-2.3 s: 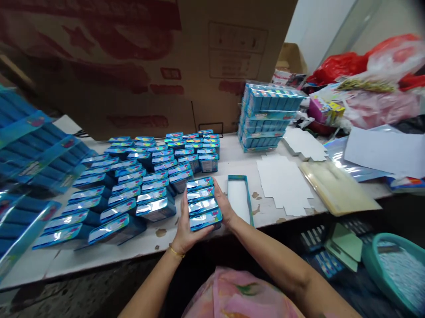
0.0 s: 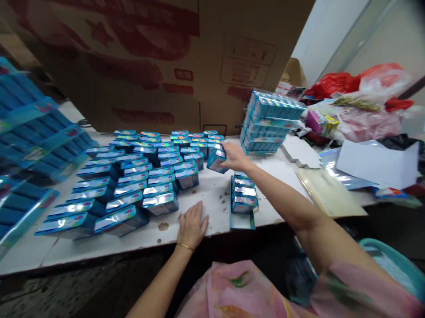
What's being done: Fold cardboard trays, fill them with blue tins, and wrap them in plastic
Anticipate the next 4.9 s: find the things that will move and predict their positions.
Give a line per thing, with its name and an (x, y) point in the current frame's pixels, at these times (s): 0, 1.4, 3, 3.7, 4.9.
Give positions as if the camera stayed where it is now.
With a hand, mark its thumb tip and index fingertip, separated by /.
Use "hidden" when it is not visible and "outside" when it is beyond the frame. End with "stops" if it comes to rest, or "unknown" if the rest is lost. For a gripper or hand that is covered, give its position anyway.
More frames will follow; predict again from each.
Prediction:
pair of blue tins: (216, 159) (240, 217) (243, 219) stops
clear plastic sleeve: hidden hidden (328, 192) (301, 190) (277, 227)
left hand: (206, 218)/(204, 203) (232, 226)/(231, 226) unknown
right hand: (218, 168)/(218, 146) (237, 234)/(234, 200) (325, 205)/(328, 201) (307, 174)/(304, 182) (263, 200)/(262, 211)

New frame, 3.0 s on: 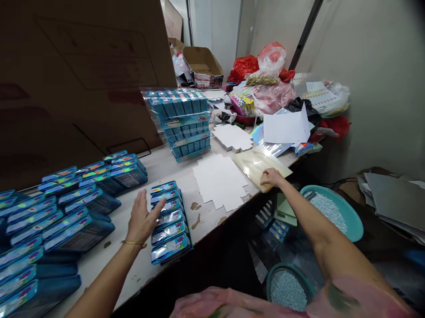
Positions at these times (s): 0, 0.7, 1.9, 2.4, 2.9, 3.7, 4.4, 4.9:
bunch of four blue tins: (167, 207) (167, 207) (167, 207) (167, 207) (167, 207) (167, 207) (163, 218) (162, 230)
pair of blue tins: (171, 244) (171, 244) (171, 244) (171, 244) (171, 244) (171, 244) (172, 261) (169, 282)
blue cardboard tray: (176, 231) (176, 231) (176, 231) (176, 231) (176, 231) (176, 231) (169, 238) (167, 253)
clear plastic sleeve: (260, 167) (217, 187) (185, 254) (163, 246) (160, 249) (113, 137) (157, 177) (157, 192)
right hand: (261, 180)/(263, 175) (216, 169)/(219, 176) (158, 232)/(169, 240) (169, 224)/(174, 225) (170, 237)/(176, 241) (171, 159)/(173, 156) (177, 192)/(175, 195) (183, 211)/(182, 201)

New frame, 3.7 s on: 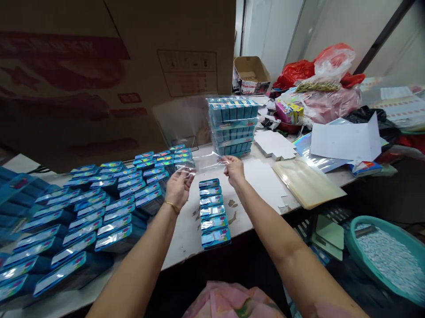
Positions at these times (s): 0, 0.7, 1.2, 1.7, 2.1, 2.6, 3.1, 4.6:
bunch of four blue tins: (212, 202) (209, 204) (207, 214) (206, 212) (208, 214) (208, 214) (206, 219) (209, 223)
pair of blue tins: (215, 231) (213, 244) (209, 261) (209, 254) (210, 256) (210, 256) (208, 262) (208, 271)
blue cardboard tray: (214, 218) (211, 225) (209, 236) (208, 231) (209, 233) (209, 233) (207, 238) (208, 244)
clear plastic sleeve: (189, 133) (205, 169) (204, 182) (202, 178) (203, 177) (204, 175) (203, 176) (209, 204)
left hand: (186, 168)/(186, 165) (196, 191)/(199, 189) (192, 209)/(186, 194) (193, 191)/(194, 191) (193, 203)/(196, 199) (196, 194)/(196, 195) (193, 189)/(193, 193) (195, 226)/(195, 228)
right hand: (224, 156)/(225, 154) (220, 186)/(217, 188) (224, 204)/(223, 195) (219, 186)/(216, 188) (220, 198)/(216, 196) (221, 192)/(216, 194) (220, 189)/(218, 194) (224, 216)/(227, 219)

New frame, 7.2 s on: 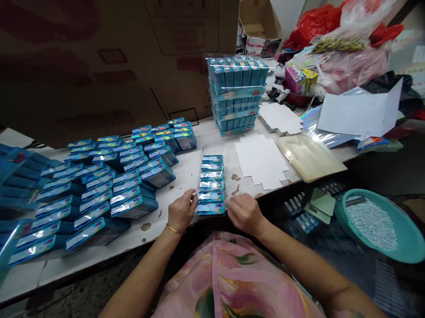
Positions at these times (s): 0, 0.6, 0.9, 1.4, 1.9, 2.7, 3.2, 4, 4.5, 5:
bunch of four blue tins: (212, 173) (212, 173) (212, 173) (212, 173) (212, 173) (207, 169) (207, 169) (208, 163) (214, 174) (221, 185)
pair of blue tins: (211, 202) (211, 202) (211, 202) (211, 202) (211, 202) (200, 197) (199, 196) (203, 188) (196, 199) (193, 204)
blue cardboard tray: (212, 188) (212, 188) (212, 188) (212, 188) (212, 188) (207, 183) (206, 183) (207, 178) (211, 190) (215, 201)
clear plastic sleeve: (212, 183) (209, 181) (209, 181) (209, 182) (209, 181) (208, 178) (208, 177) (207, 177) (208, 187) (210, 193)
left hand: (197, 196)/(198, 193) (192, 203)/(193, 194) (194, 199)/(192, 194) (193, 198)/(193, 195) (203, 209)/(207, 202) (208, 208)/(199, 191) (206, 208)/(197, 193) (196, 199)/(189, 189) (185, 200)/(185, 195) (184, 213)/(176, 207)
right hand: (224, 208)/(222, 207) (206, 223)/(199, 219) (226, 200)/(225, 191) (229, 194)/(228, 192) (230, 197)/(228, 200) (206, 198)/(205, 194) (202, 203)/(205, 204) (217, 173)/(215, 166) (228, 158)/(232, 165) (242, 185)/(238, 186)

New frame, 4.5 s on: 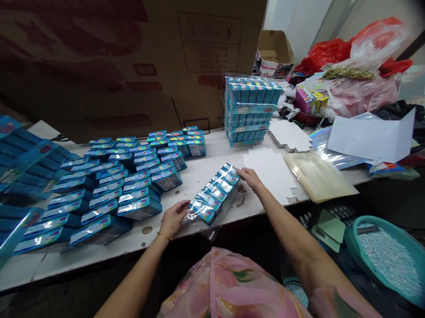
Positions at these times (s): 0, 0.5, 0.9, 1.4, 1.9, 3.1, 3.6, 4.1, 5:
bunch of four blue tins: (222, 184) (228, 196) (227, 196) (224, 198) (223, 198) (248, 87) (257, 41) (260, 59) (260, 59)
pair of blue tins: (203, 208) (198, 212) (197, 213) (194, 214) (193, 215) (205, 89) (229, 47) (236, 57) (236, 57)
blue cardboard tray: (218, 200) (220, 211) (220, 213) (217, 214) (216, 214) (229, 113) (246, 63) (250, 75) (250, 75)
clear plastic sleeve: (214, 196) (216, 203) (218, 202) (213, 204) (213, 203) (233, 84) (247, 41) (252, 59) (252, 59)
left hand: (191, 207)/(191, 202) (188, 221)/(180, 213) (184, 227)/(186, 225) (171, 210)/(169, 209) (181, 206)/(176, 196) (195, 38)/(183, 26) (226, 17)/(220, 6) (227, 29)/(219, 28) (198, 226)/(199, 220)
right hand: (237, 170)/(240, 177) (249, 198)/(244, 198) (243, 196)/(242, 196) (245, 182)/(245, 184) (245, 180)/(244, 183) (281, 47)/(282, 59) unknown

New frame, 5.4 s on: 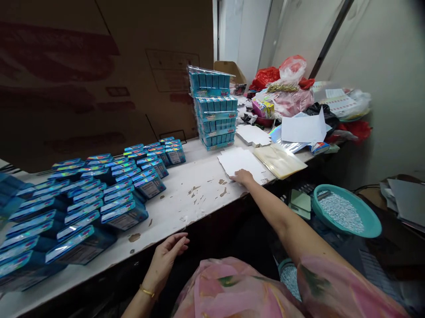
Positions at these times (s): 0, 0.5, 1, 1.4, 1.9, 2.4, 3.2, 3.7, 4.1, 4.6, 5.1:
white cardboard tray blank: (240, 164) (205, 192) (196, 193) (197, 191) (197, 194) (199, 196) (195, 190) (193, 184) stops
left hand: (187, 237)/(188, 234) (188, 218)/(193, 218) (185, 221)/(176, 210) (187, 213)/(189, 213) (182, 216)/(185, 216) (191, 215)/(190, 220) (200, 210)/(201, 213) (203, 206)/(202, 211) (198, 207)/(197, 211) (202, 204)/(201, 205) (202, 207)/(203, 208)
right hand: (232, 177)/(237, 177) (194, 211)/(195, 210) (217, 219)/(207, 213) (214, 215)/(206, 214) (209, 222)/(201, 219) (219, 208)/(213, 208) (207, 206)/(208, 209) (212, 210)/(207, 211) (210, 201)/(207, 190) (213, 201)/(210, 189) (213, 201)/(209, 187)

